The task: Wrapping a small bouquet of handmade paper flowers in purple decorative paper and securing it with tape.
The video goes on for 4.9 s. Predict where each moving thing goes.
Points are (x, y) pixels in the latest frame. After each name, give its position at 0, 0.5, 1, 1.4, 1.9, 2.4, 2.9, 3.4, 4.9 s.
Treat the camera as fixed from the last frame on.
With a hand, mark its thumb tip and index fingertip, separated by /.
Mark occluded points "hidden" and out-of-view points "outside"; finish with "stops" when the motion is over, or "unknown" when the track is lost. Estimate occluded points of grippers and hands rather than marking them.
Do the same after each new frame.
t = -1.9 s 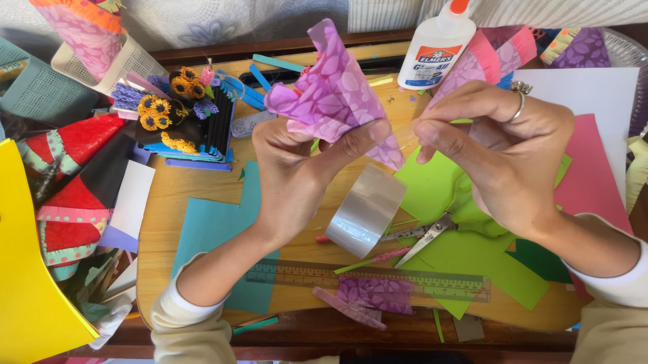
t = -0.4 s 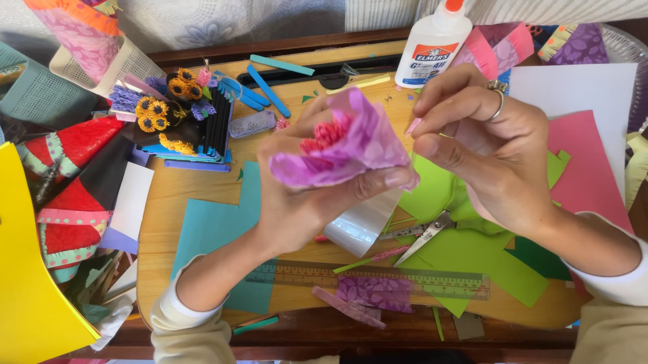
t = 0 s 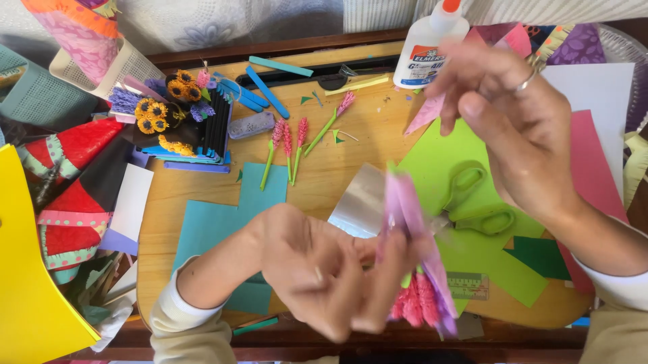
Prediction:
pink paper flower bouquet in purple wrapping: (415, 258) (413, 251) (415, 251) (417, 256) (397, 262) (343, 140) (337, 138) (337, 148) (394, 71)
left hand: (424, 246)/(392, 242) (419, 230)/(433, 232) (424, 222)/(439, 226) (417, 237)/(437, 226) (405, 236)/(437, 220) (391, 139)/(392, 119) (393, 139)/(383, 125) (397, 145)/(390, 135) (400, 144)/(401, 118)
right hand: (466, 100)/(445, 51) (491, 179)/(453, 216) (431, 209)/(428, 199) (444, 191)/(422, 216) (442, 208)/(427, 185) (406, 134)/(420, 118) (403, 139)/(413, 139) (408, 139)/(419, 138) (410, 132)/(406, 121)

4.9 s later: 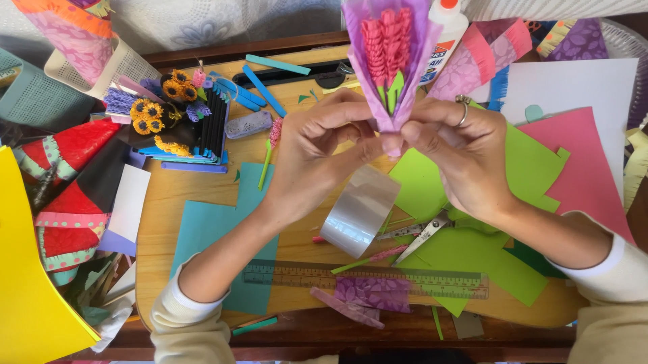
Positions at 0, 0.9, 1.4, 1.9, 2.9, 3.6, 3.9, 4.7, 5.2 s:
pink paper flower bouquet in purple wrapping: (390, 69) (390, 78) (405, 101) (403, 100) (399, 121) (377, 99) (370, 103) (363, 112) (362, 112)
left hand: (396, 144)/(397, 117) (386, 132)/(387, 117) (390, 134)/(400, 115) (381, 121)/(390, 148) (404, 159)/(409, 150) (391, 135)/(388, 130) (374, 117)/(375, 114) (336, 96)/(326, 139) (349, 98)/(347, 129)
right hand: (408, 131)/(403, 120) (397, 137)/(391, 128) (416, 120)/(408, 110) (425, 111)/(410, 113) (418, 127)/(416, 130) (381, 168)/(375, 139) (373, 165)/(371, 145) (373, 162)/(372, 150) (373, 164)/(371, 153)

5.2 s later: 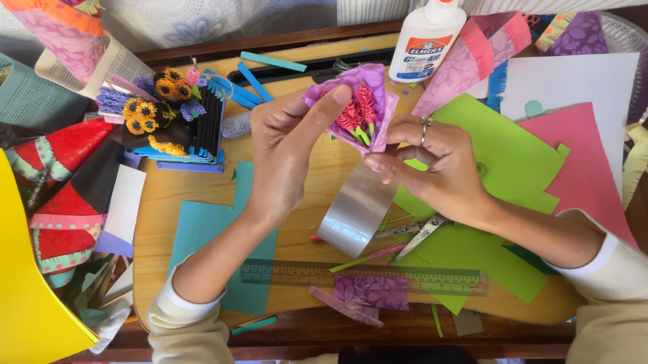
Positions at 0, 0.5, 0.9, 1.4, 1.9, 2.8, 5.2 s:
pink paper flower bouquet in purple wrapping: (358, 109) (351, 112) (378, 91) (374, 83) (374, 82) (378, 82) (414, 62)
left hand: (344, 96)/(342, 127) (355, 106)/(329, 142) (363, 107)/(374, 85) (378, 122)/(380, 95) (378, 121)/(378, 98) (389, 135)/(385, 101) unknown
right hand: (370, 162)/(368, 151) (368, 164)/(366, 155) (378, 150)/(374, 148) (395, 141)/(376, 153) (378, 155)/(371, 143) (379, 152)/(376, 142) (399, 105)/(396, 102)

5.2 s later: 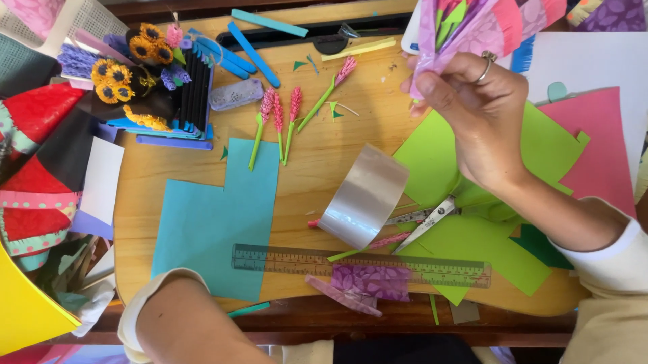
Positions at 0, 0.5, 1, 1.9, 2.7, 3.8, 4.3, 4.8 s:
pink paper flower bouquet in purple wrapping: (446, 28) (450, 25) (408, 66) (436, 52) (382, 98) (410, 58) (411, 31) (427, 53)
right hand: (423, 81)/(418, 78) (412, 99)/(413, 93) (397, 152)/(400, 132) (407, 139)/(410, 123) (379, 151)/(386, 128) (394, 143)/(394, 123) (394, 147)/(389, 125) (397, 159)/(399, 146)

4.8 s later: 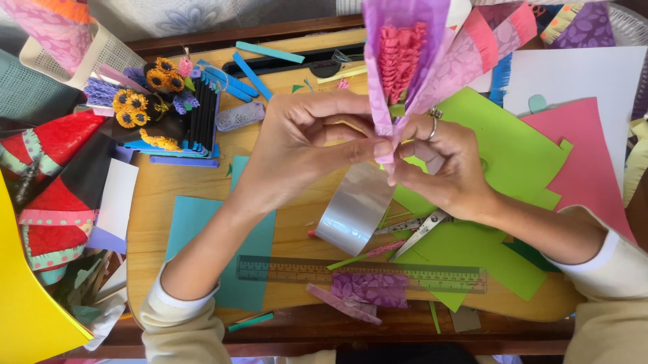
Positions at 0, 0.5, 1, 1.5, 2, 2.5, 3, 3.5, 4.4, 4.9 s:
pink paper flower bouquet in purple wrapping: (400, 71) (387, 74) (334, 51) (349, 52) (375, 56) (423, 99) (428, 98) (427, 99) (430, 107) (430, 105)
left hand: (387, 150)/(396, 115) (395, 153)/(408, 140) (376, 113)/(382, 100) (387, 127)/(394, 119) (388, 125)/(393, 112) (398, 155)/(408, 151) (400, 159)/(398, 166) (397, 158)/(400, 162) (405, 157)/(383, 175) (402, 153)/(382, 174)
right hand: (384, 165)/(384, 153) (404, 172)/(391, 167) (388, 148)/(382, 139) (383, 147)/(381, 137) (400, 114)/(398, 102) (452, 102)/(445, 65) (458, 101)/(450, 65) (462, 95)/(466, 58) (455, 79)/(457, 75) (466, 73)/(476, 60)

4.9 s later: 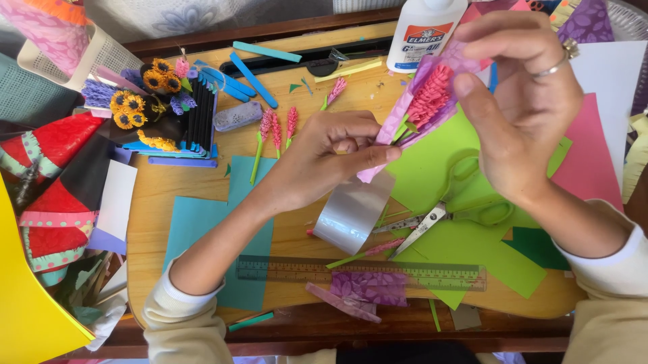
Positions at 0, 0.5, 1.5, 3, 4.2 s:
pink paper flower bouquet in purple wrapping: (423, 103) (418, 102) (417, 110) (357, 144) (425, 74)
left hand: (397, 151)/(377, 173) (396, 150)/(381, 173) (401, 161)/(385, 174) (341, 103)/(392, 117) (399, 140)/(396, 118)
right hand: (458, 71)/(468, 57) (460, 81)/(448, 63) (428, 98)/(434, 85) (439, 121)/(410, 88) (404, 131)/(408, 118)

